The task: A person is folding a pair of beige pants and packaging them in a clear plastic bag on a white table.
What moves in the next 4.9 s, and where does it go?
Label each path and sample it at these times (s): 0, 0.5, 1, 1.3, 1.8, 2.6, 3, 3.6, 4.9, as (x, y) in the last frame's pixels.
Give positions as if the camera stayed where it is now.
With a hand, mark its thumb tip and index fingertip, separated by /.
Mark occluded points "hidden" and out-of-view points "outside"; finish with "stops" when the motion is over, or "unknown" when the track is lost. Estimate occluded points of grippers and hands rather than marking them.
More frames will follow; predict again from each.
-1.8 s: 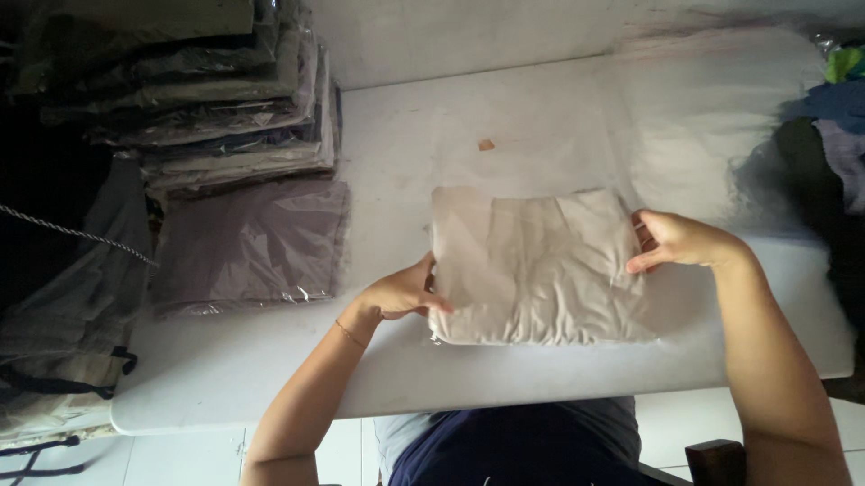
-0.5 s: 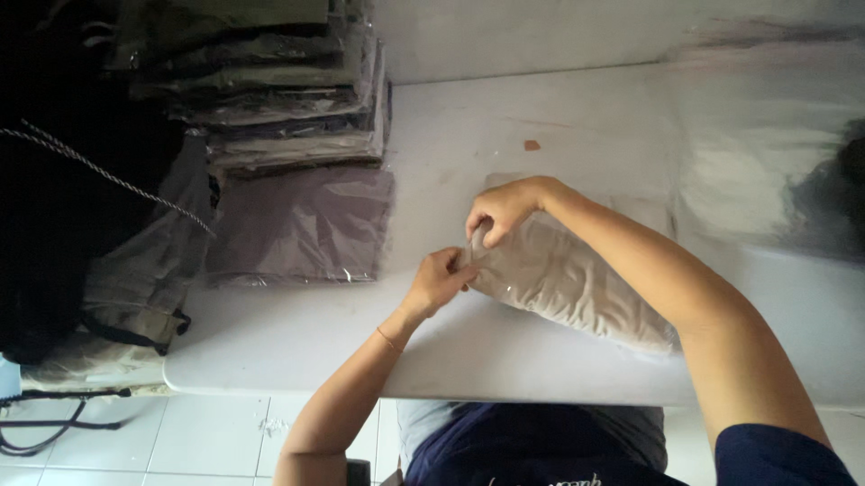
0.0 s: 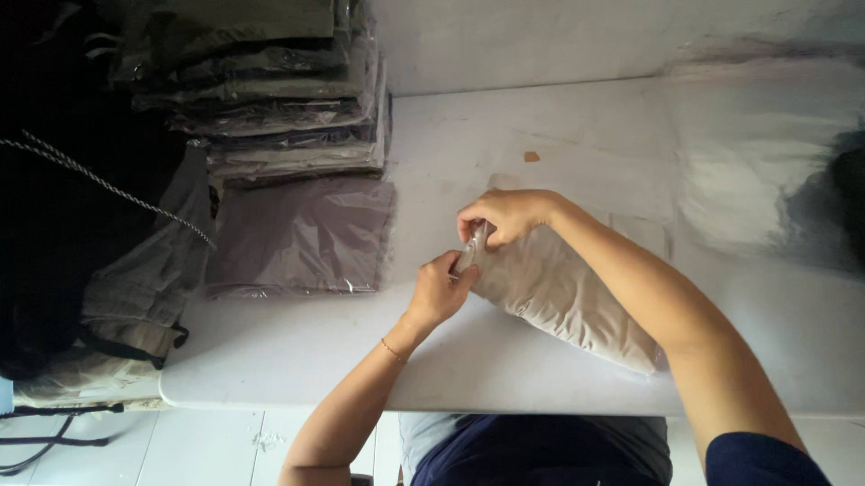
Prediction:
left hand: (476, 270)/(466, 264) (461, 260)/(464, 266) (467, 272)/(463, 271) (464, 266)/(469, 272) (486, 270)/(485, 270) (474, 264)/(476, 258) (495, 263)/(490, 263) (503, 271)/(498, 266) (488, 296)/(468, 266)
right hand: (493, 248)/(468, 240) (467, 252)/(469, 239) (485, 262)/(475, 241) (487, 260)/(475, 239) (486, 264)/(469, 236) (504, 258)/(486, 237) (493, 250)/(473, 218) (492, 267)/(482, 241) (491, 251)/(483, 214)

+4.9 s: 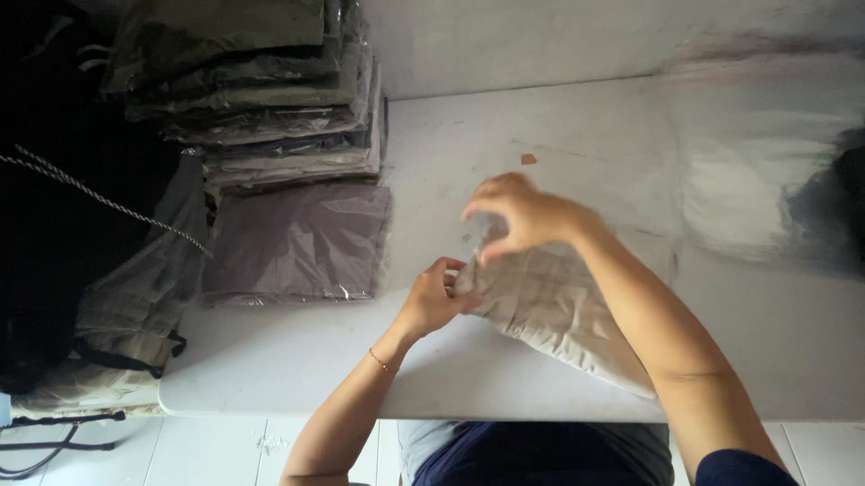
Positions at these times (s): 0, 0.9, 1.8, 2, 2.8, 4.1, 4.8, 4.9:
folded beige pants in clear plastic bag: (568, 290) (564, 293) (552, 273) (546, 280) (546, 269) (543, 241) (541, 247) (540, 251)
left hand: (483, 303)/(463, 272) (502, 213)/(472, 218) (455, 348)/(465, 324) (462, 369)/(478, 367) (509, 279)/(490, 236) (460, 309)/(441, 284) (449, 324)/(470, 317) (448, 324)/(466, 319)
right hand: (485, 258)/(476, 221) (650, 223)/(661, 226) (660, 345)/(664, 347) (666, 346)/(640, 347) (576, 294)/(574, 243) (639, 297)/(656, 280) (652, 329)/(623, 317) (652, 333)/(622, 320)

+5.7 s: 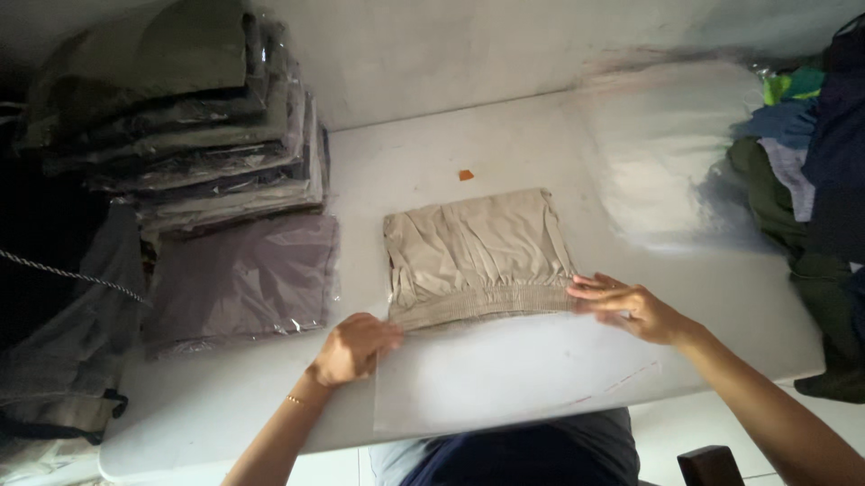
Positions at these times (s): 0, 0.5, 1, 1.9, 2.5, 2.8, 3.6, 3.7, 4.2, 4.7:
left hand: (394, 347)/(401, 339) (387, 317)/(393, 308) (378, 277)/(387, 282) (438, 296)/(433, 272) (454, 264)/(451, 231) (454, 263)/(452, 232) (457, 262)/(455, 238) (456, 265)/(455, 237) (412, 253)/(426, 237) (377, 279)/(392, 258)
right hand: (590, 319)/(570, 311) (587, 290)/(575, 284) (576, 236)/(568, 244) (542, 254)/(550, 242) (493, 259)/(487, 221) (494, 260)/(488, 226) (495, 258)/(488, 229) (497, 256)/(490, 230) (525, 249)/(524, 237) (577, 258)/(538, 240)

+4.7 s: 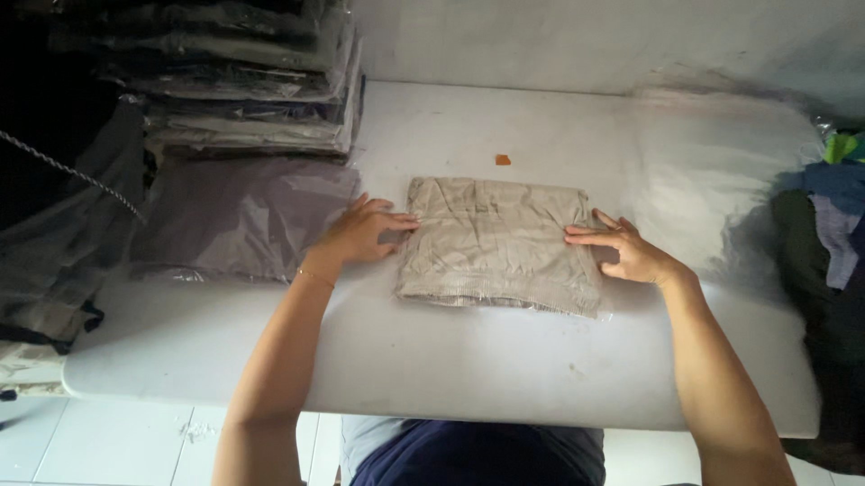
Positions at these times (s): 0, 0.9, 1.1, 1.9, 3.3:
folded beige pants in clear plastic bag: (499, 244) (499, 201) (505, 192) (495, 248) (301, 221)
left hand: (396, 244)/(415, 225) (412, 209)/(405, 227) (409, 196)/(410, 216) (436, 233)/(402, 246) (191, 240)/(183, 205)
right hand: (605, 268)/(570, 241) (582, 216)/(586, 227) (598, 201)/(597, 214) (574, 237)/(592, 236) (384, 243)/(380, 212)

